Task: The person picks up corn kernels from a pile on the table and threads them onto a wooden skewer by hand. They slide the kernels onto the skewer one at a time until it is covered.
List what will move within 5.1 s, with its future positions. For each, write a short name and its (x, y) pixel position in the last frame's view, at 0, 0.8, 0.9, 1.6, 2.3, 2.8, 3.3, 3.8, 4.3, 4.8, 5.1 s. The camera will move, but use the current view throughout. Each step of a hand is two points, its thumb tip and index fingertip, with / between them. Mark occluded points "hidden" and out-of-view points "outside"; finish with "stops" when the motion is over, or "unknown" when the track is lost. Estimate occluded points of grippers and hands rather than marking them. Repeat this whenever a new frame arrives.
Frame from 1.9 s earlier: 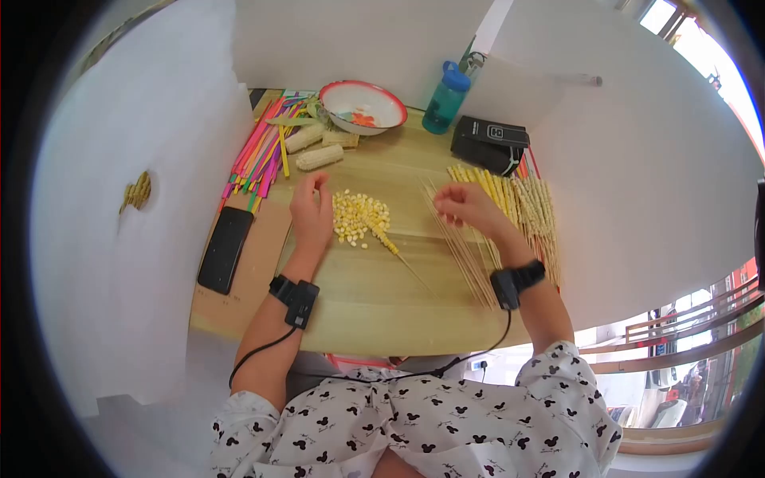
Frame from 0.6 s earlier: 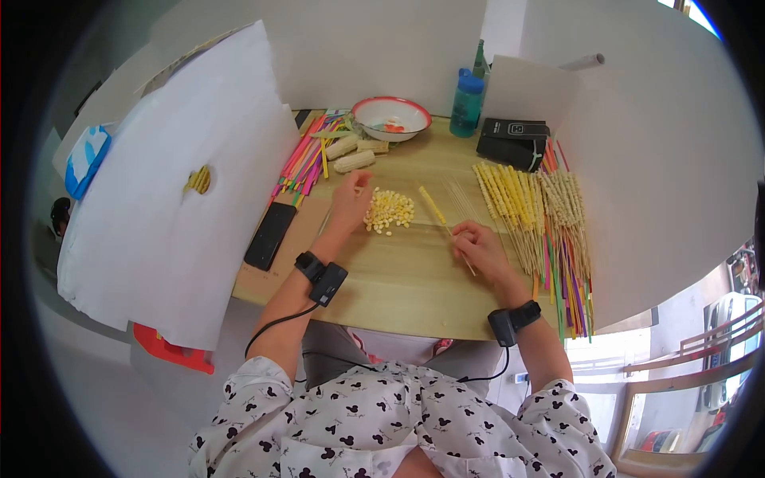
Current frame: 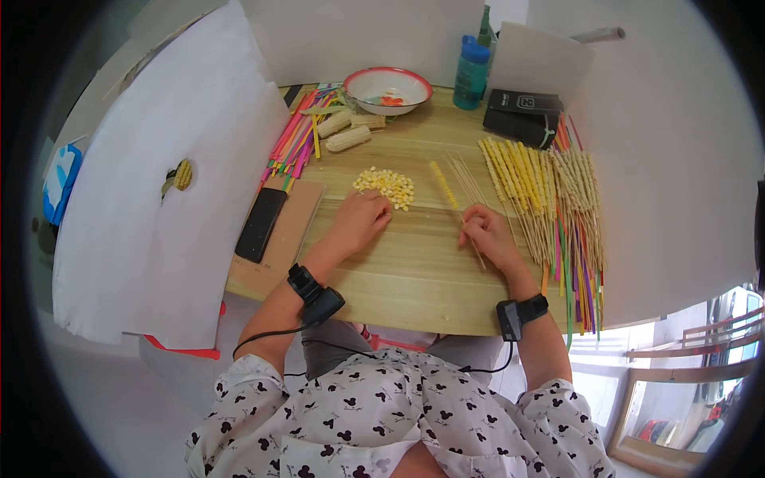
wooden skewer with corn kernels: (454, 206) (419, 209) (418, 209) (420, 208) (419, 208) (419, 209) (421, 210) (420, 209) (421, 207) stops
yellow corn kernel: hidden (360, 151) (362, 152) (363, 154) (365, 155) (364, 155) (365, 158) (364, 153) (374, 161) (390, 169) (399, 174)
left hand: (387, 216)/(383, 212) (359, 157)/(361, 150) (363, 156)/(364, 150) (364, 157)/(365, 150) (365, 160)/(366, 154) (364, 160)/(366, 153) (363, 161)/(365, 154) (362, 160)/(360, 156) (370, 165)/(368, 160) (386, 175)/(385, 168) (393, 181)/(395, 174)
right hand: (465, 227)/(464, 224) (448, 240)/(441, 233) (448, 239)/(441, 231) (447, 240)/(439, 231) (447, 239)/(439, 230) (447, 240)/(439, 231) (448, 240)/(439, 231) (447, 238)/(438, 229) (448, 235)/(438, 226) stops

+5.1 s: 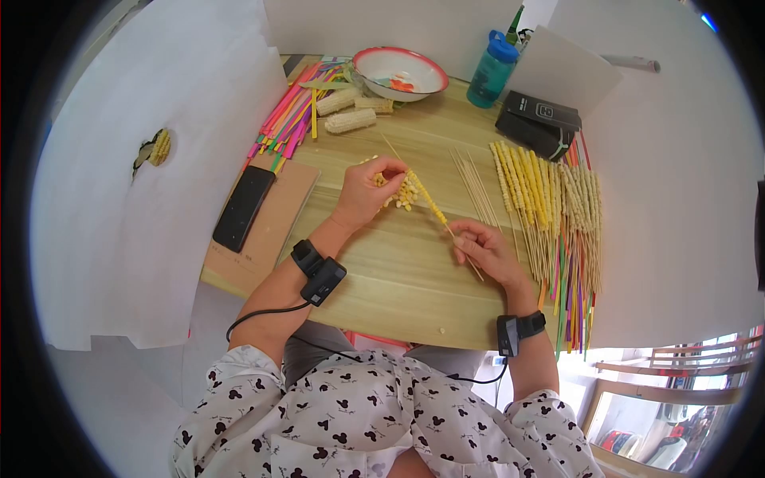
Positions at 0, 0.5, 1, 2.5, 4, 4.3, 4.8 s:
wooden skewer with corn kernels: (435, 209) (441, 207) (524, 199) (466, 217) (446, 226) stops
left hand: (401, 178)/(404, 170) (397, 173)/(401, 164) (359, 150)/(364, 145) (375, 164)/(371, 161) (380, 159)/(381, 151) stops
right hand: (457, 242)/(447, 230) (459, 238)/(451, 228) (527, 219)/(526, 216) (474, 235)/(476, 245) (460, 247)/(459, 250) stops

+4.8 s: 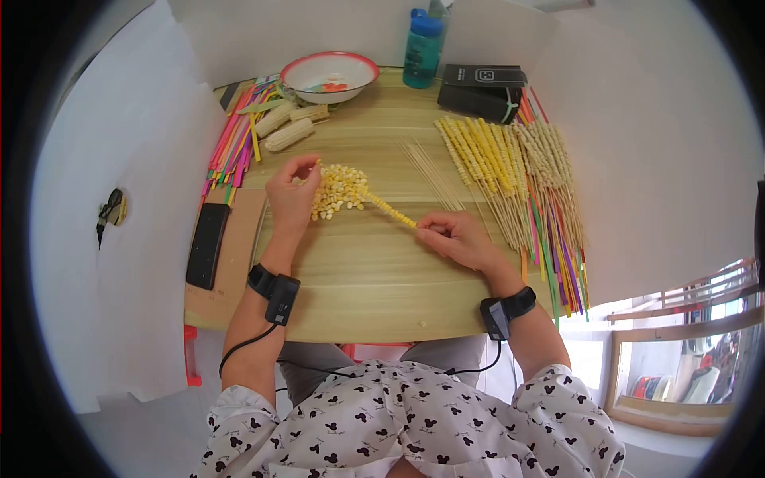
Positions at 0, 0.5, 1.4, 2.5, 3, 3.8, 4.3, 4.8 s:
wooden skewer with corn kernels: (396, 214) (396, 214) (399, 212) (478, 143) (501, 139) (406, 225) (409, 220) (406, 214)
yellow corn kernel: (319, 161) (323, 165) (351, 178) hidden hidden hidden hidden hidden
left hand: (314, 167)/(315, 160) (319, 170)/(319, 160) (344, 183)/(347, 174) (318, 172)/(316, 147) (300, 169)/(302, 151) (315, 178)/(314, 173) (321, 184)/(319, 179) (310, 166)/(315, 163)
right hand: (423, 235)/(423, 239) (423, 236)/(424, 242) (425, 233)/(421, 235) (477, 195)/(474, 195) (509, 179)/(503, 175) (432, 245)/(434, 246) (426, 241)/(432, 240) (423, 238)/(429, 240)

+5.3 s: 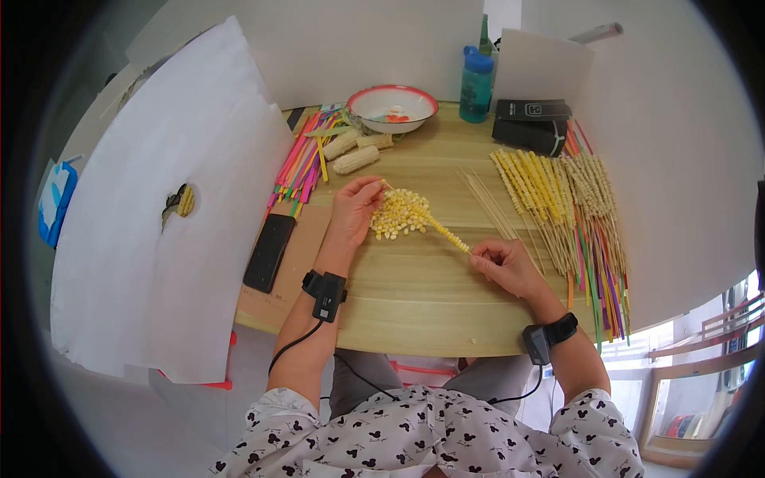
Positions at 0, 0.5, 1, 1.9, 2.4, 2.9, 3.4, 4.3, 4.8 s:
yellow corn kernel: (382, 180) (384, 183) (381, 179) (382, 177) (384, 178) (384, 178) (385, 178) (418, 195) (417, 193)
left hand: (376, 183)/(379, 178) (372, 184)/(375, 180) (372, 183)/(374, 179) (371, 182)/(375, 177) (375, 183)/(378, 177) (374, 182)/(379, 176) (374, 182)/(381, 176) (408, 198)/(416, 193) (408, 199)/(414, 193)

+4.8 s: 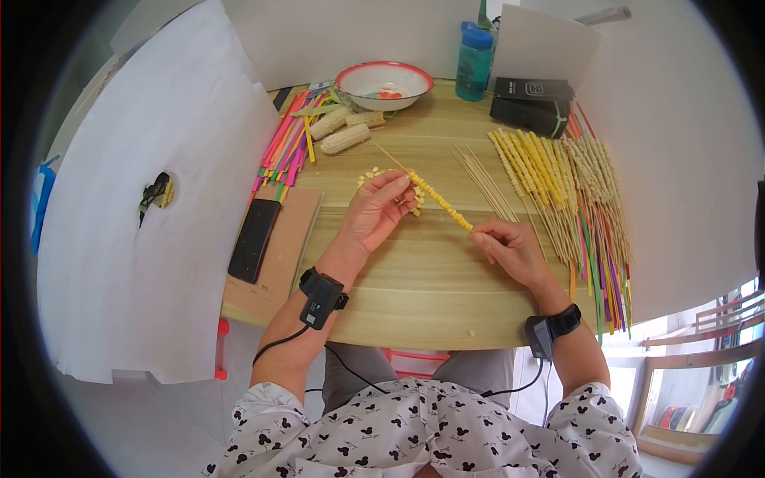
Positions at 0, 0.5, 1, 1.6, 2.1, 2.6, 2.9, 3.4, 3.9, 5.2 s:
wooden skewer with corn kernels: (455, 214) (481, 190) (482, 193) (475, 193) (473, 197) (464, 207) (452, 218) (452, 219) hidden (451, 222)
yellow corn kernel: hidden hidden hidden hidden hidden (389, 167) (367, 158) (372, 158) (370, 159) (373, 166)
left hand: (401, 180)/(408, 174) (386, 170)/(388, 165) (414, 216)/(416, 211) (411, 217)/(414, 214) (415, 218)/(412, 216) (387, 173)/(388, 169) (363, 163)/(365, 156) (367, 163)/(370, 160) (367, 162)/(370, 161) (372, 173)/(368, 166)
right hand: (475, 237)/(473, 240) (494, 215)/(489, 225) (494, 216)/(490, 224) (490, 220)/(488, 229) (488, 222)/(485, 229) (482, 231)/(480, 237) (474, 242)/(473, 245) (473, 241)/(471, 243) unknown

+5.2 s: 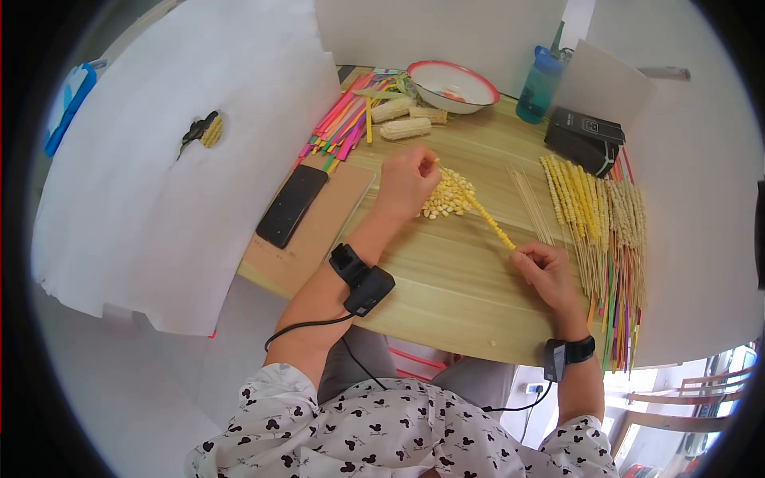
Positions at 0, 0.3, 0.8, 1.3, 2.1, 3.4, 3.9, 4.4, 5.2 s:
yellow corn kernel: (436, 160) (436, 156) (438, 151) (442, 154) (474, 181) hidden hidden hidden hidden
yellow corn kernel: hidden hidden hidden hidden hidden (431, 150) (438, 152) (440, 152) (442, 162)
left hand: (434, 167)/(431, 159) (431, 164)/(431, 156) (428, 148)/(434, 146) (432, 152)/(438, 151) (466, 178)/(470, 176) (427, 154)/(430, 147) (437, 158)/(438, 148) (437, 159)/(437, 151) (436, 164)/(439, 156)

